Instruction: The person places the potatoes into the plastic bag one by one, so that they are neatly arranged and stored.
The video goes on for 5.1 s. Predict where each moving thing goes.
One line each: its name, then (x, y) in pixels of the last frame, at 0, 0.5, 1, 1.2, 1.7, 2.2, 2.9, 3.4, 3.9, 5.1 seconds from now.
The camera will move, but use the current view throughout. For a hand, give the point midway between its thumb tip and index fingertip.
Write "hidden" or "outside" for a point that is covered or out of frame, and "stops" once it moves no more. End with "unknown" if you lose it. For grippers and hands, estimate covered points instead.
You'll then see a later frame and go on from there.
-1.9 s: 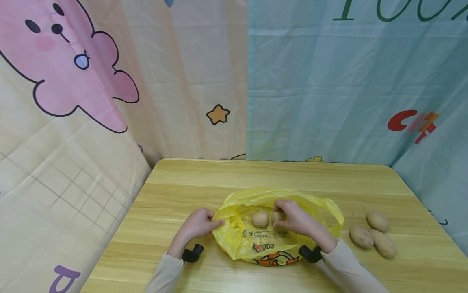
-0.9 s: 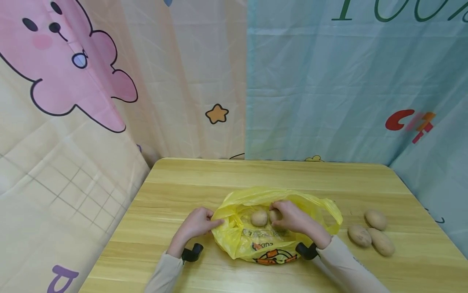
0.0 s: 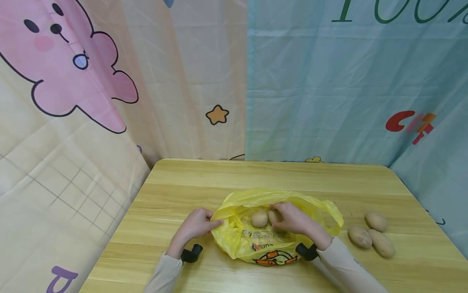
right hand: (270, 218) (272, 218) (273, 216) (274, 215) (276, 213) (281, 208) (296, 198) (308, 194) (318, 192) (353, 196)

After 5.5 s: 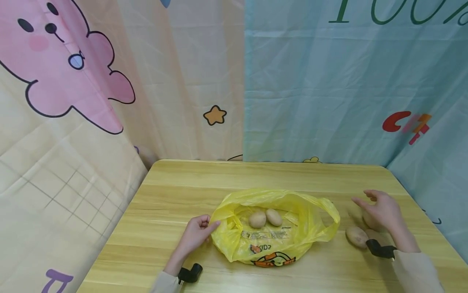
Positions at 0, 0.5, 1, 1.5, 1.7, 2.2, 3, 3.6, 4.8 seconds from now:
light brown potato: (370, 221) (370, 221) (370, 221) (373, 218) (372, 219) (373, 219) (372, 218) (373, 217) (370, 209)
right hand: (360, 197) (365, 202) (368, 207) (368, 211) (368, 213) (369, 216) (372, 216) (373, 215) (368, 207)

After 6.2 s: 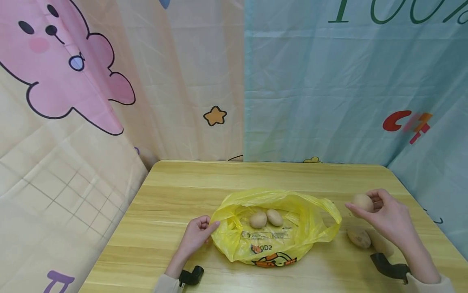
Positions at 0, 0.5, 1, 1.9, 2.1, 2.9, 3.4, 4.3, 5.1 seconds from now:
light brown potato: (363, 203) (359, 204) (353, 204) (335, 204) (332, 203) (314, 204) (304, 205) (293, 210) (290, 215)
right hand: (358, 204) (355, 204) (346, 205) (329, 205) (325, 205) (308, 207) (298, 208) (286, 214) (285, 219)

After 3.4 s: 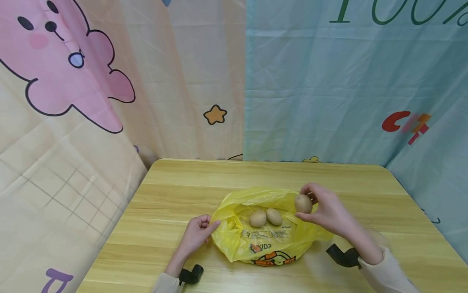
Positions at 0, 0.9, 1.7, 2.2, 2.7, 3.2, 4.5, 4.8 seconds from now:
light brown potato: (303, 204) (293, 209) (289, 214) stops
right hand: (297, 207) (286, 213) (285, 218) stops

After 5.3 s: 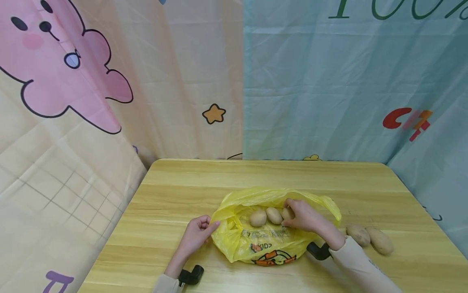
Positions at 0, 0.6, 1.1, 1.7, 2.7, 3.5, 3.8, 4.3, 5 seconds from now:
right hand: (283, 218) (282, 215) (284, 214) (286, 213) (315, 202) (342, 201) (347, 204) (346, 214) (347, 221)

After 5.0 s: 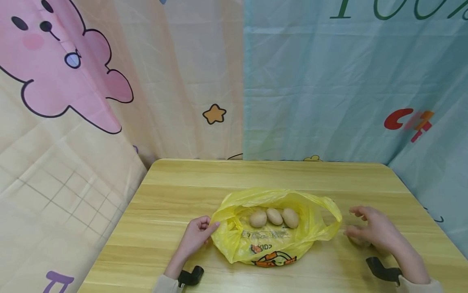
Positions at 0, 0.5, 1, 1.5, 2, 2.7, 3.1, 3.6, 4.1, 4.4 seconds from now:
right hand: (347, 222) (346, 229) (345, 234) (346, 236) (347, 237) (346, 237) (347, 235) (347, 233) (350, 229) (352, 227)

